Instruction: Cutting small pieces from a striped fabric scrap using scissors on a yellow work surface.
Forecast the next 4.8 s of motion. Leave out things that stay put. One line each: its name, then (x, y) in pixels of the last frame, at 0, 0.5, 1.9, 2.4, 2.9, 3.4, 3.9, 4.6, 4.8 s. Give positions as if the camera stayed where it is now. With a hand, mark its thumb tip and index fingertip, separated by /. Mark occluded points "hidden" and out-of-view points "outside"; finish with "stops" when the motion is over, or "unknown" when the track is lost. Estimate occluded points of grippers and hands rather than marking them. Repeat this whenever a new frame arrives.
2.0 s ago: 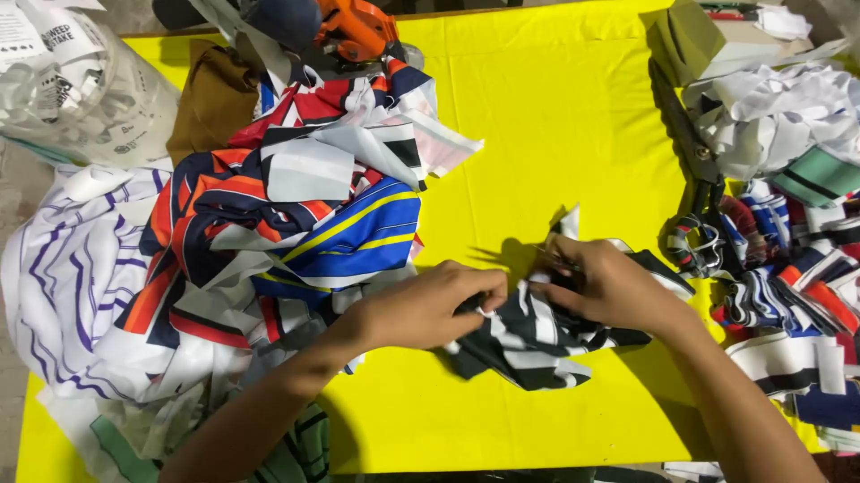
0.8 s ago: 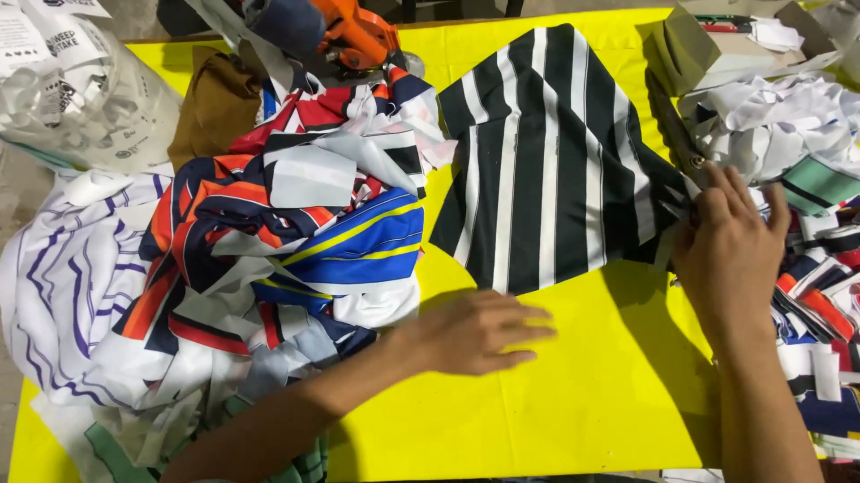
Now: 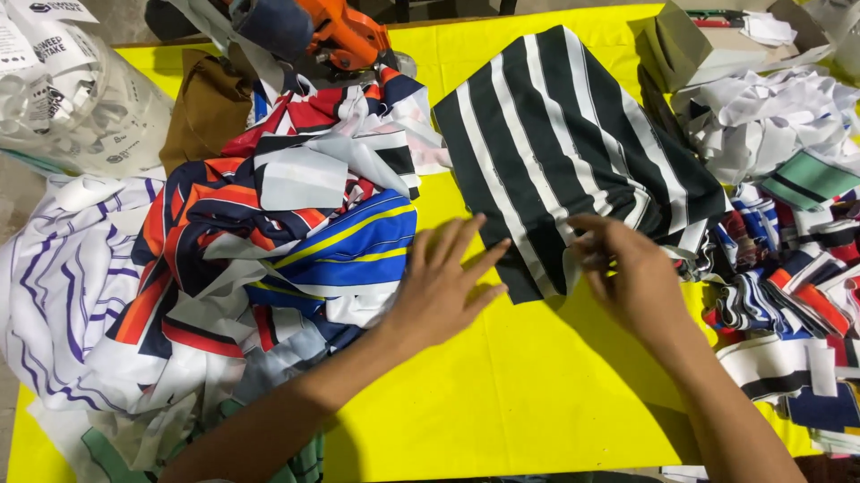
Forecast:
dark green and white striped fabric: (571, 161) (567, 166) (571, 180) (566, 175) (563, 183) stops
small thread snip scissors: (589, 248) (591, 257) (549, 333) (549, 332) (544, 334) (544, 328) stops
left hand: (504, 286)/(507, 245) (511, 281)/(474, 223) (515, 282)/(509, 263) (517, 293)/(514, 276) (527, 302)/(523, 285) stops
right hand: (577, 259)/(580, 245) (574, 267)/(589, 258) (560, 305)/(524, 340) (555, 308)/(532, 338) (559, 318)/(531, 351) (556, 319)/(534, 350) (554, 320)/(536, 352) stops

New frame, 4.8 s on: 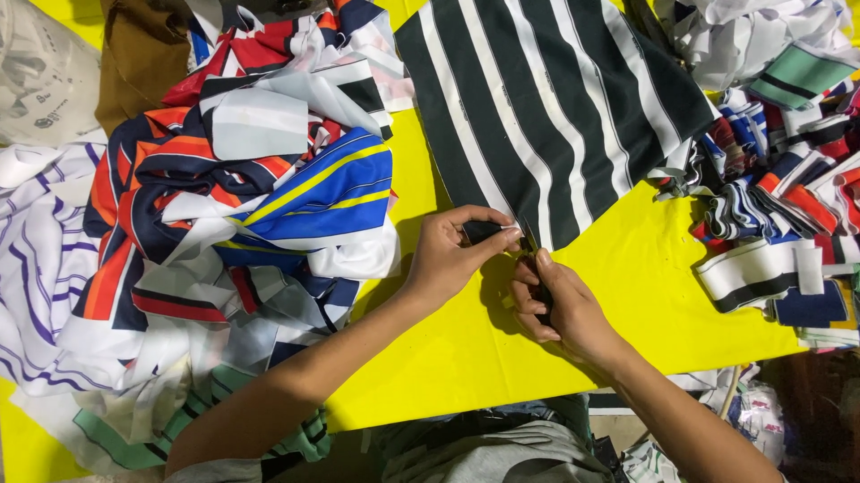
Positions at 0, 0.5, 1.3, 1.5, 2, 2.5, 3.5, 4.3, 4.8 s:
small thread snip scissors: (533, 259) (533, 257) (531, 258) (520, 273) (557, 255) (546, 257) (519, 269) (520, 260) (523, 262)
left hand: (515, 233)/(510, 218) (517, 238)/(512, 221) (494, 214)/(497, 225) (491, 212)/(485, 205) (501, 215)/(506, 217) (503, 229)/(501, 212) (500, 237)/(500, 201) (500, 241)/(505, 198) (499, 232)/(506, 199)
right hand: (544, 254)/(528, 291) (543, 251)/(527, 289) (543, 248)/(524, 287) (534, 267)/(521, 315) (517, 255)/(532, 226) (515, 268)/(531, 245) (532, 258)/(499, 282) (528, 257)/(518, 294) (533, 253)/(515, 288)

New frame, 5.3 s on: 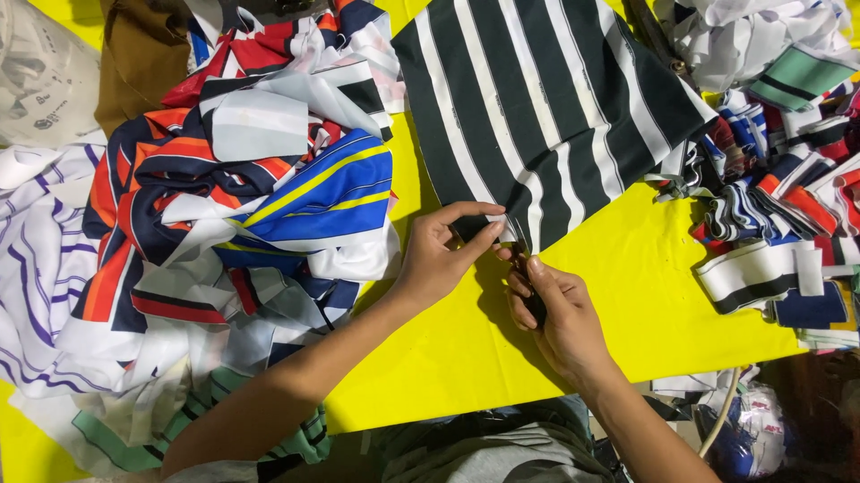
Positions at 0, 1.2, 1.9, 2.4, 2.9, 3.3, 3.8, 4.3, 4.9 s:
left hand: (497, 228)/(504, 207) (499, 240)/(503, 206) (501, 242)/(505, 207) (501, 244)/(504, 203) (503, 250)/(504, 201) (500, 239)/(501, 201) (501, 247)/(504, 203) stops

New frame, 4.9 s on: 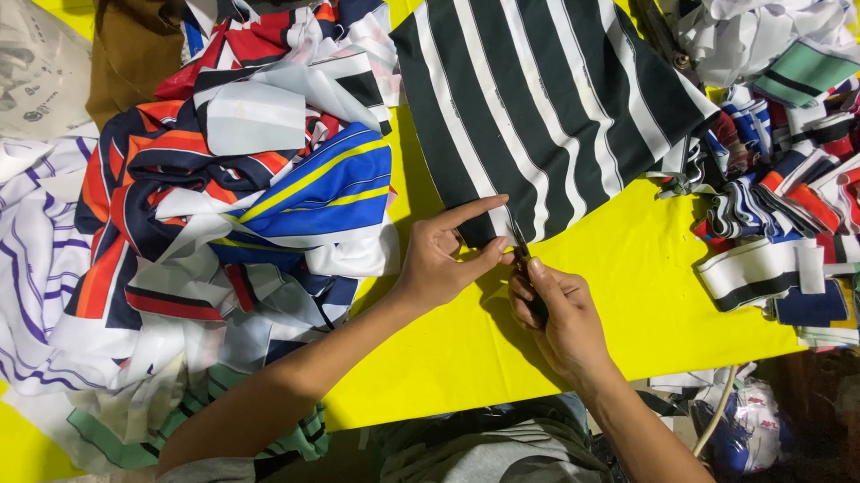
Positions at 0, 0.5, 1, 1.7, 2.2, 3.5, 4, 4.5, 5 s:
small thread snip scissors: (523, 251) (521, 252) (524, 251) (523, 252) (525, 255) (528, 255) (564, 254) (583, 212) (601, 191)
left hand: (507, 250)/(508, 202) (504, 251)/(508, 203) (508, 252)/(512, 202) (504, 253)/(509, 202) (507, 254)/(512, 203) (510, 253)/(515, 200) (477, 203)/(483, 190) (481, 216)/(478, 172) (504, 225)/(486, 162)
right hand: (533, 251)/(526, 298) (531, 253)/(525, 298) (535, 255)/(517, 289) (532, 256)/(518, 292) (535, 259)/(517, 292) (537, 256)/(513, 286) (579, 253)/(542, 269) (579, 209)/(562, 207) (562, 214)/(602, 194)

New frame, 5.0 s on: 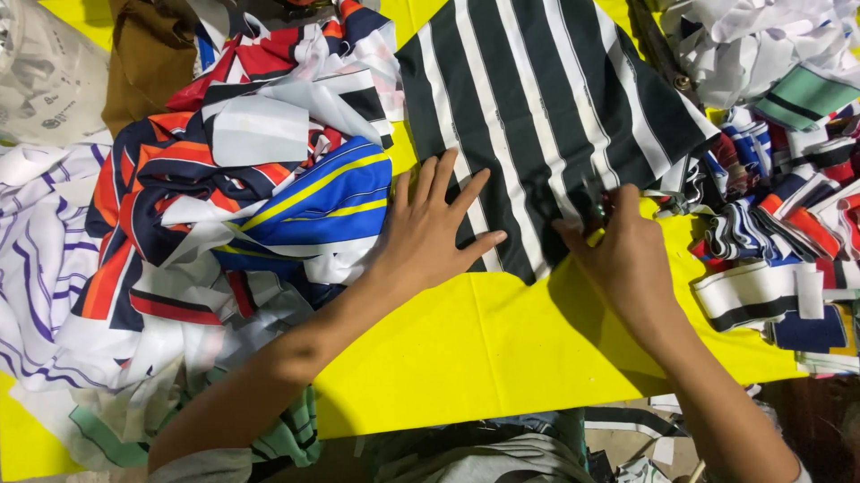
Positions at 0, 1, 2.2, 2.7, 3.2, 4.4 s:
dark green and white striped fabric: (544, 131) (553, 101) (548, 106) (541, 113) (539, 112) (534, 108)
small thread snip scissors: (598, 207) (573, 191) (611, 164) (628, 155) (599, 171) (553, 213)
left hand: (500, 237)/(484, 175) (523, 216)/(529, 210) (436, 160)/(420, 112) (523, 278)/(488, 211) (534, 203)/(550, 164) (524, 209)/(522, 167)
right hand: (559, 228)/(600, 209) (543, 199)/(563, 223) (564, 183)/(604, 195) (583, 165)/(587, 194) (552, 183)/(574, 202) (570, 213)/(539, 242)

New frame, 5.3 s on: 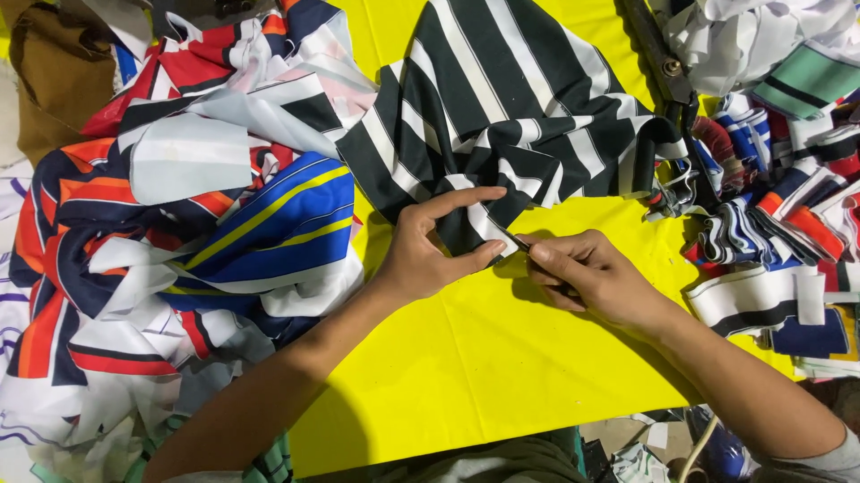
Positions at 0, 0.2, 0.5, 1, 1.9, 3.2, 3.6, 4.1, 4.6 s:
right hand: (535, 249)/(515, 280) (536, 252)/(511, 278) (538, 251)/(510, 272) (539, 253)/(514, 281) (538, 250)/(539, 298) (535, 248)/(527, 293) (532, 248)/(529, 293) (532, 246)/(531, 294) (534, 251)/(506, 274)

